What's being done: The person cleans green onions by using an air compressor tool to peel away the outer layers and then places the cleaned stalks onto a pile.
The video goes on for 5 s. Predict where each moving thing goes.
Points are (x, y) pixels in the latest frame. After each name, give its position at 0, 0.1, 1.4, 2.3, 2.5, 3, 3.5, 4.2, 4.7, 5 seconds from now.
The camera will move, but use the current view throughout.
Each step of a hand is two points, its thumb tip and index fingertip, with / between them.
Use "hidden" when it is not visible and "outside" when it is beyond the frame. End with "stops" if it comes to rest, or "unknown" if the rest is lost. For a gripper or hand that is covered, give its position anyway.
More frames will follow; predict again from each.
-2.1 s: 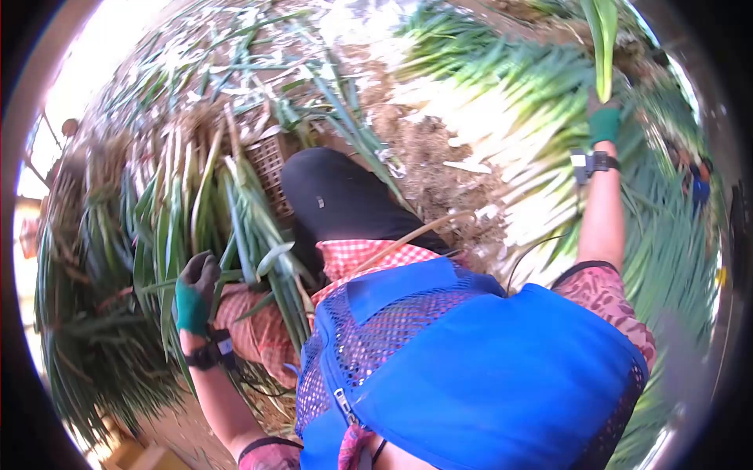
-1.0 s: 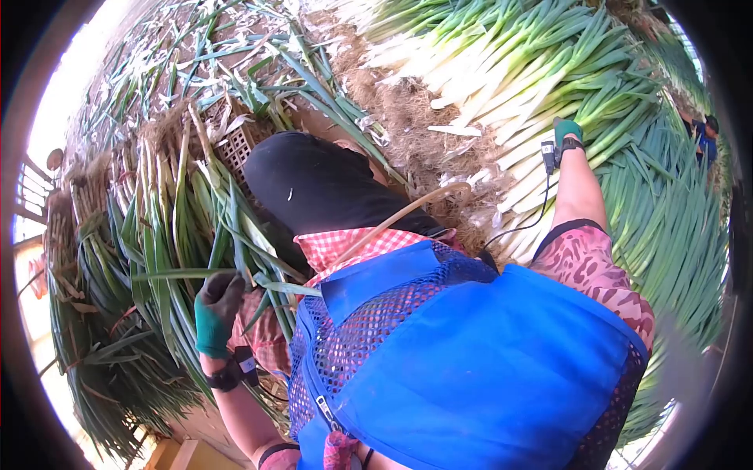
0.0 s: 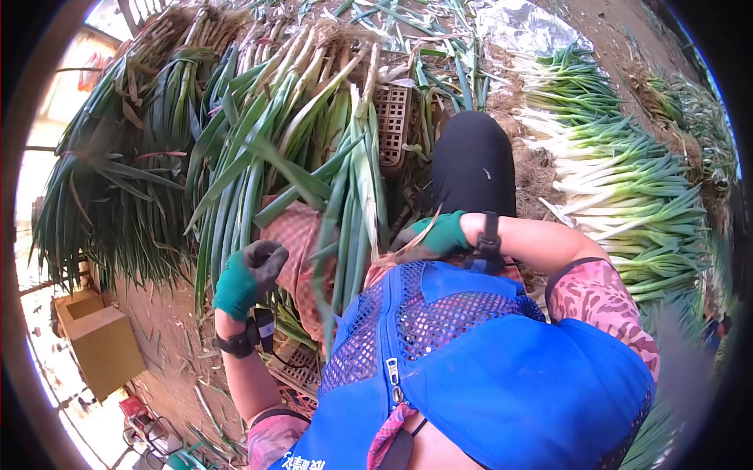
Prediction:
air blow gun with hose: hidden (418, 243) (419, 140) (411, 153) (415, 152) (409, 156) (420, 206) (410, 210) (408, 187) (403, 139)
pair of green onions: (362, 147) (362, 147) (362, 147) (352, 131) (333, 118) (293, 119) (376, 184) (372, 180) (373, 170) (372, 166)
left hand: (285, 248)/(285, 249) (303, 245)/(306, 237) (428, 191)/(419, 178) (357, 172)/(338, 156) (331, 152)/(323, 147) (259, 204)/(263, 187) (377, 195)/(360, 195) (370, 182)/(358, 191) (358, 178)/(351, 188) (355, 179)/(351, 190)
right hand: (395, 267)/(410, 255) (414, 264)/(414, 253) (401, 107)/(406, 106) (403, 167)/(412, 155) (406, 169)/(415, 156) (400, 174)/(409, 159) (427, 236)/(428, 208) (420, 241)/(423, 210) (412, 214)/(419, 190) (400, 162)/(408, 148)

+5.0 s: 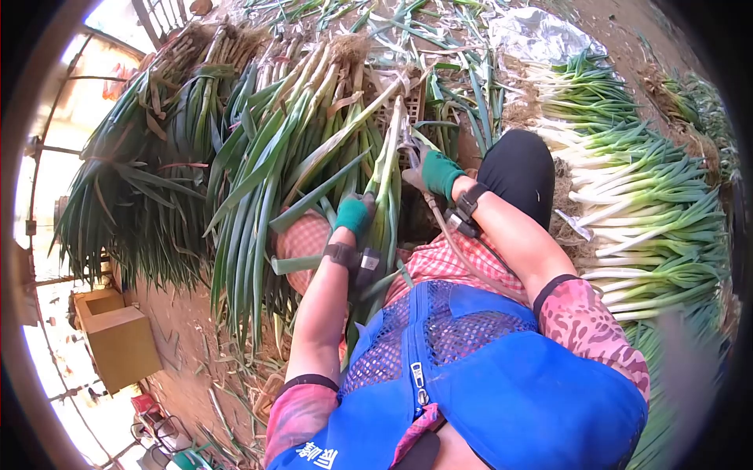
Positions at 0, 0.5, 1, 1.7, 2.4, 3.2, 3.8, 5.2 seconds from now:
air blow gun with hose: (413, 153) (410, 174) (402, 154) (415, 184) (418, 199) (404, 205) (429, 209) (404, 162)
green onion: (315, 157) (315, 157) (315, 157) (278, 159) (376, 175) (358, 198) (379, 213) (378, 187)
left hand: (368, 193)/(365, 203) (367, 207)/(370, 195) (366, 196)/(359, 188) (279, 182)/(279, 180) (372, 197)/(365, 193) (320, 229)/(300, 224) (353, 262)/(331, 250) (365, 221)/(365, 220)
right hand: (409, 175)/(419, 161) (413, 198)/(421, 174) (401, 173)/(415, 160) (414, 206)/(428, 188) (420, 232)/(428, 208) (409, 230)/(417, 208) (433, 237)/(435, 214) (401, 179)/(413, 157)

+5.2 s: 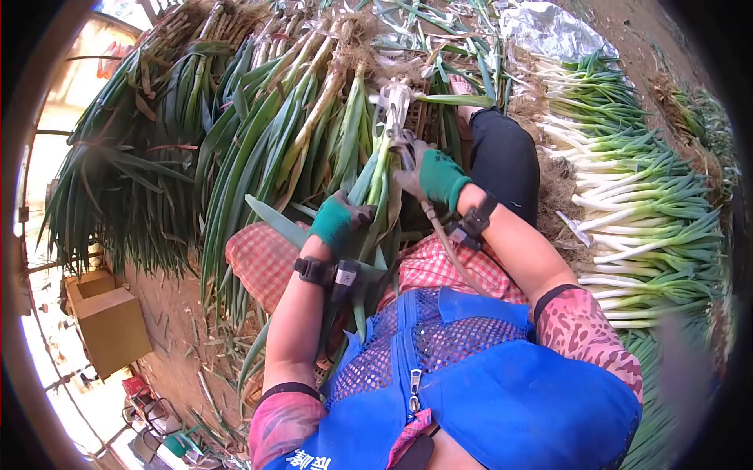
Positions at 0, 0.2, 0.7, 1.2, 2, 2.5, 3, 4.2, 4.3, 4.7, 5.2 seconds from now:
air blow gun with hose: (405, 153) (408, 137) (412, 139) (418, 181) (418, 182) (425, 185) (424, 229) (426, 171) (420, 149) (398, 118) (401, 126)
thick green onion: (291, 159) (291, 159) (291, 159) (302, 151) (185, 130) (342, 173) (367, 184) (370, 189) (369, 188) (365, 183) (358, 173)
left hand: (360, 212)/(360, 211) (363, 210)/(360, 209) (373, 210)/(354, 205) (321, 162)/(300, 148) (210, 112)/(202, 121) (350, 173)/(330, 181) (349, 186)/(354, 173) (365, 202)/(373, 185) (361, 198)/(367, 182) (358, 203)/(365, 189) (344, 142)/(330, 143)
right hand: (401, 171)/(415, 147) (407, 160)/(421, 139) (408, 159)/(424, 140) (416, 207)/(432, 180) (415, 208)/(429, 187) (421, 214)/(434, 190) (430, 269)/(427, 235) (422, 197)/(432, 176) (415, 171)/(427, 161) (399, 135)/(409, 124) (400, 146)/(413, 131)

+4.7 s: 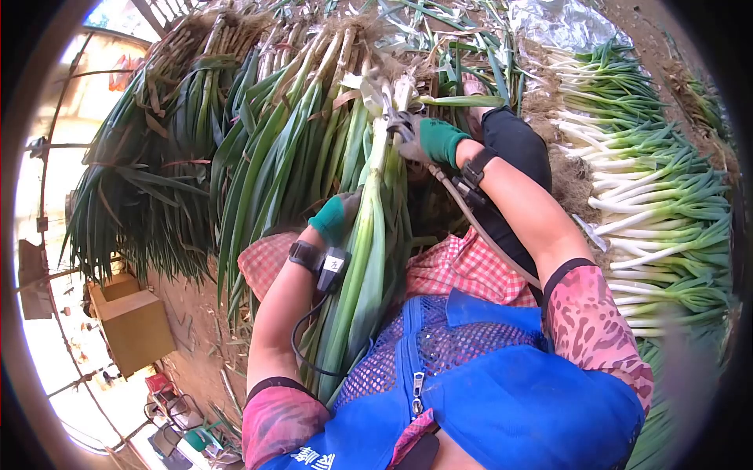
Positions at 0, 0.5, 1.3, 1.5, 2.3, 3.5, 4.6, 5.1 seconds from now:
air blow gun with hose: (401, 127) (404, 135) (420, 148) (418, 149) (420, 151) (407, 116) (438, 172) (421, 102)
green onion: (352, 147) (352, 147) (356, 135) (362, 128) (351, 119) (384, 151) (391, 151) (393, 153)
left hand: (365, 215)/(371, 200) (349, 154)/(336, 154) (353, 150)/(340, 145) (367, 141)/(344, 129) (354, 134)/(347, 132) (403, 166)/(374, 175) (387, 150)/(389, 155) (385, 166)/(386, 157)
right hand: (402, 144)/(413, 131) (404, 156)/(418, 138) (414, 173)/(436, 158) (414, 169)/(435, 148) (413, 173)/(423, 158) (398, 134)/(410, 125) (437, 206)/(449, 180) (414, 123)/(430, 118)

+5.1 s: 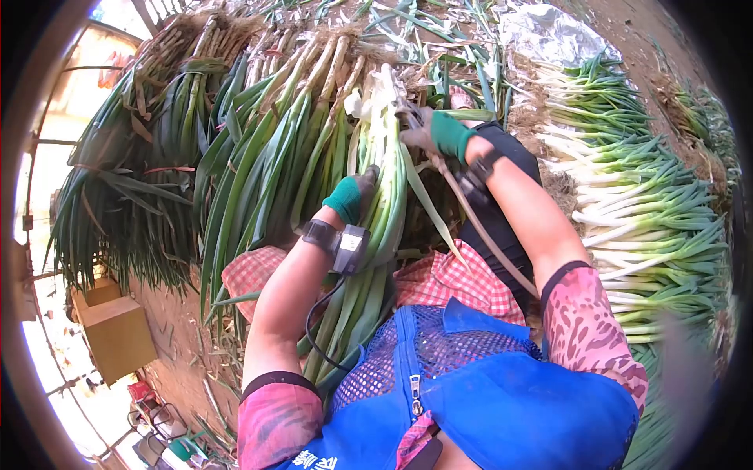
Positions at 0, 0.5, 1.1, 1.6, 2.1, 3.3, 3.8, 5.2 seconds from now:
air blow gun with hose: (412, 117) (403, 110) (409, 167) (407, 169) (403, 171) (385, 99) (386, 166) (380, 166)
slender green onion: hidden hidden hidden hidden hidden (317, 137) (324, 152) (339, 145)
left hand: (373, 181)/(373, 171) (374, 187)/(374, 176) (359, 170)/(354, 168) (362, 173)/(364, 171) (353, 173)/(356, 155) (366, 166)/(372, 163) (325, 178)/(311, 172) (341, 150)/(334, 159)
right hand: (404, 139)/(420, 133) (400, 126)/(413, 118) (411, 194)/(422, 157) (406, 195)/(421, 165) (400, 200)/(411, 170) (380, 117)/(391, 107) (390, 194)/(402, 160) (373, 193)/(389, 166)

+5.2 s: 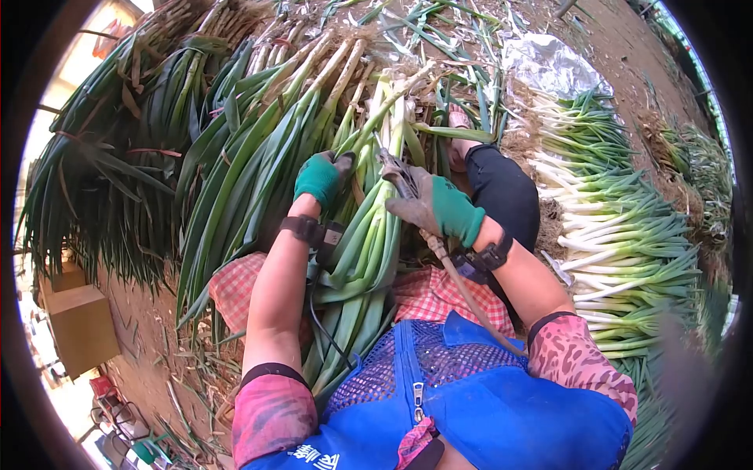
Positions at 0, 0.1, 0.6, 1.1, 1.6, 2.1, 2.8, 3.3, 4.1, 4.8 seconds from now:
air blow gun with hose: (399, 177) (400, 192) (400, 139) (401, 137) (394, 131) (395, 184) (389, 172) (390, 136) (395, 158) (397, 186)
left hand: (351, 155)/(339, 163) (351, 156)/(339, 163) (351, 160)/(338, 168) (353, 162)/(341, 170) (349, 158)/(338, 169) (337, 149)/(329, 162) (333, 155)/(328, 167) (332, 155)/(326, 169) (335, 179)/(320, 170) (354, 168)/(344, 169)
right hand: (391, 204)/(405, 179) (396, 217)/(405, 189) (393, 166)/(410, 154) (394, 160)/(401, 141) (393, 158)/(401, 139) (392, 216)/(402, 183) (386, 200)/(404, 172) (383, 163)/(401, 137) (393, 181)/(413, 158) (395, 217)/(405, 190)

